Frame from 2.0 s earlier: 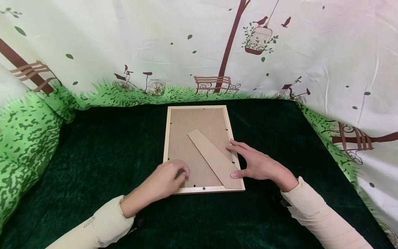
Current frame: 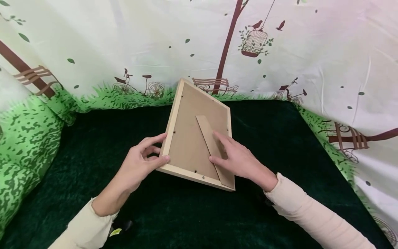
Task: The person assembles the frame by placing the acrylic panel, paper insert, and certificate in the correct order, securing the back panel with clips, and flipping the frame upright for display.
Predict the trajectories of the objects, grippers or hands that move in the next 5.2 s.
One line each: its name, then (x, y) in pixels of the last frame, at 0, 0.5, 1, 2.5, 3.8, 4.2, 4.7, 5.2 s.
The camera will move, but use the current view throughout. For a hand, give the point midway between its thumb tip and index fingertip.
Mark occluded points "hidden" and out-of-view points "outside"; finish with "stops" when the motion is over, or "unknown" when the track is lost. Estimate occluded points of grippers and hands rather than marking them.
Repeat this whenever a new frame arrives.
wooden picture frame with kickstand: (197, 137) (201, 122) (200, 110) (202, 111) (191, 108) (190, 112) (183, 116) (180, 116)
left hand: (170, 145) (181, 120) (174, 105) (149, 135) (130, 98) (130, 89) (137, 81) (162, 96)
right hand: (214, 144) (216, 137) (208, 136) (262, 85) (258, 103) (255, 114) (244, 134) (231, 147)

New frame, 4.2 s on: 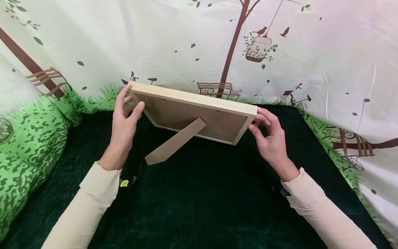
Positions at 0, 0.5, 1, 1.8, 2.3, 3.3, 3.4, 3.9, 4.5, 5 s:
wooden picture frame with kickstand: (194, 114) (187, 118) (184, 118) (185, 117) (183, 118) (191, 118) (190, 121) (185, 125) (185, 125) (183, 128)
left hand: (136, 91) (143, 83) (167, 99) (168, 129) (156, 146) (156, 134) (156, 134) (152, 120) (175, 103) (177, 105)
right hand: (258, 118) (247, 137) (234, 151) (226, 161) (225, 163) (216, 174) (211, 176) (196, 180) (203, 181) (182, 185)

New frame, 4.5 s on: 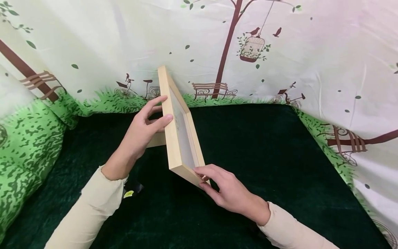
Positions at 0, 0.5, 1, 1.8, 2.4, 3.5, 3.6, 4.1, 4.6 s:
wooden picture frame with kickstand: (180, 126) (178, 128) (179, 131) (179, 131) (181, 129) (193, 117) stops
left hand: (170, 104) (172, 106) (156, 124) (160, 162) (144, 150) (149, 120) (148, 118) (137, 102) (135, 100)
right hand: (200, 181) (179, 186) (190, 135) (208, 101) (221, 103) (238, 101) (239, 102) (243, 111) (246, 115)

